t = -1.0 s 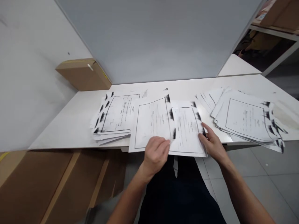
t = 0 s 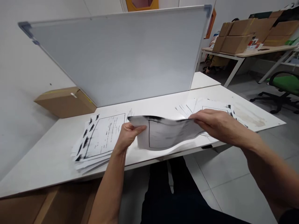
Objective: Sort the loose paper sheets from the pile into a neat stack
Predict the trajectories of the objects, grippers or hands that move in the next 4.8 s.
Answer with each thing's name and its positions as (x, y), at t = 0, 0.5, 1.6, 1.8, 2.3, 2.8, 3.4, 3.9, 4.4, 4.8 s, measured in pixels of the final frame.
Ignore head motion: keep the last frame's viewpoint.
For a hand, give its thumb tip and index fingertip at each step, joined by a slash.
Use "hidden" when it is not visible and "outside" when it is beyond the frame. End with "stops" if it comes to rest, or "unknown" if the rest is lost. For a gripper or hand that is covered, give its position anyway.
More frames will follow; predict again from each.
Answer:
bordered certificate sheets: (167, 132) (160, 134) (160, 128) (154, 128) (158, 123) (167, 139) (177, 161) (180, 155) stops
left hand: (145, 127)/(145, 123) (140, 134)/(138, 132) (134, 138)/(137, 137) (131, 131)/(133, 127) (137, 131)/(139, 126) (149, 135)/(153, 132) (156, 145)/(155, 153) (156, 138)/(154, 146) (151, 135)/(153, 127) (150, 136)/(153, 128)
right hand: (197, 122)/(189, 120) (186, 121)/(185, 121) (185, 138)/(180, 136) (185, 138)/(183, 134) (175, 124)/(174, 120) (187, 134)/(186, 134) (188, 142)/(195, 148) (188, 134)/(195, 138) (186, 131)/(192, 135) (186, 131)/(192, 135)

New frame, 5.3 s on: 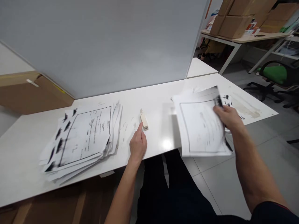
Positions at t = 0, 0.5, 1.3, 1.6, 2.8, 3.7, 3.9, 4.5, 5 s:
bordered certificate sheets: (202, 123) (211, 112) stops
bordered certificate sheets: hidden hidden (89, 135) (91, 143) (146, 138) (154, 140) (153, 136) (156, 136) (169, 147)
left hand: (143, 133)/(141, 123) (144, 134)/(141, 125) (108, 150)/(105, 151) (114, 156)/(117, 153) (142, 170)/(141, 164) (145, 155)/(146, 146) (155, 152)/(158, 142) (174, 155)/(178, 148) (142, 145)/(137, 139)
right hand: (213, 108)/(214, 112) (225, 100)/(232, 102) (149, 145)/(146, 143) (137, 142)/(136, 148) (158, 135)/(158, 137) (175, 136)/(183, 144) (176, 136)/(181, 145) (179, 133)/(178, 143) (188, 149)/(190, 152)

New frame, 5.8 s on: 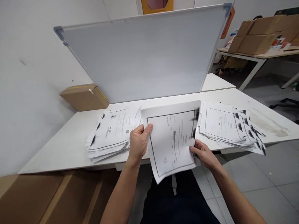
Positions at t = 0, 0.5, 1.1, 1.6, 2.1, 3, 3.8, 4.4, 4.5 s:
bordered certificate sheets: (172, 139) (176, 156) (178, 152) (181, 149) (183, 145) (188, 145) (179, 130) (173, 121) (173, 119)
left hand: (152, 125)/(151, 131) (153, 130)/(158, 130) (152, 132)/(154, 132) (160, 138)/(161, 141) (162, 141)/(162, 146) unknown
right hand: (189, 146)/(186, 141) (193, 151)/(192, 153) (193, 148)/(197, 156) (197, 145)/(201, 149) (205, 144)/(212, 153) (205, 147)/(211, 154) (200, 140)/(201, 141) (187, 127)/(186, 121) (187, 127)/(186, 121)

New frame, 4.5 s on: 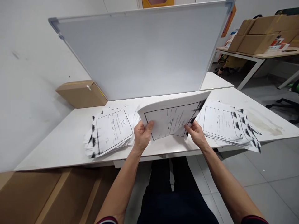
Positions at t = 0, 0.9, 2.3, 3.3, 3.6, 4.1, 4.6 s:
bordered certificate sheets: (172, 117) (167, 129) (183, 167) (189, 157) (188, 156) (225, 118) (223, 122)
left hand: (152, 123)/(152, 117) (146, 135)/(147, 132) (166, 152)/(167, 156) (153, 132)/(159, 125) (152, 134)/(159, 126) (153, 131)/(156, 123) (154, 131)/(156, 124)
right hand: (186, 125)/(185, 119) (202, 117)/(195, 116) (202, 163)/(196, 164) (202, 151)/(198, 152) (202, 151)/(198, 151) (241, 127)/(240, 127) (237, 125)/(243, 126)

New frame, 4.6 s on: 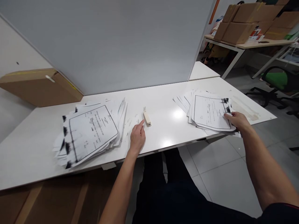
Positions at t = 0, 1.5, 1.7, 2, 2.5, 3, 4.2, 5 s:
bordered certificate sheets: (212, 113) (197, 109) (196, 109) (202, 112) stops
single bordered certificate sheet: (91, 131) (91, 131) (91, 131) (91, 131) (91, 129) (139, 129) (159, 134) hidden
certificate sheets with round seal: hidden hidden hidden hidden hidden (79, 131) (104, 137) (161, 145)
fanned pile of certificates: (206, 116) (196, 111) (196, 111) (202, 114) stops
left hand: (143, 128)/(145, 120) (176, 102)/(173, 98) (179, 107)/(174, 102) (187, 112)/(180, 105) (122, 134)/(116, 131) (148, 161)/(146, 159) (128, 149)/(130, 146) (138, 131)/(133, 127)
right hand: (224, 115)/(228, 115) (205, 98)/(208, 96) (205, 102)/(211, 98) (214, 107)/(215, 104) (177, 133)/(175, 130) (148, 137)/(147, 140) (173, 143)/(171, 136) (179, 144)/(176, 142)

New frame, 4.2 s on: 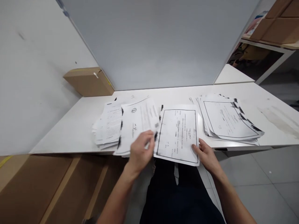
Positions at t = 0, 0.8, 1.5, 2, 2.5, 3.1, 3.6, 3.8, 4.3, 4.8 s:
certificate sheets with round seal: (138, 126) (182, 144) (182, 112) (179, 111) (182, 95) (181, 126) (181, 123) (195, 126) (205, 151) (205, 149)
left hand: (152, 140)/(155, 138) (159, 126)/(154, 122) (155, 110)/(151, 104) (145, 98)/(148, 99) (137, 104)/(132, 99) (155, 133)/(155, 132) (154, 129)/(155, 126) (156, 127)/(155, 127) (165, 124)/(170, 116) (162, 124)/(170, 118)
right hand: (193, 145)/(191, 138) (200, 147)/(195, 144) (194, 121)/(192, 116) (192, 121)/(189, 117) (211, 113)/(207, 109) (210, 116)/(207, 117) (215, 120)/(214, 120) (222, 126)/(230, 131) (221, 149)/(216, 149) (220, 146)/(215, 146)

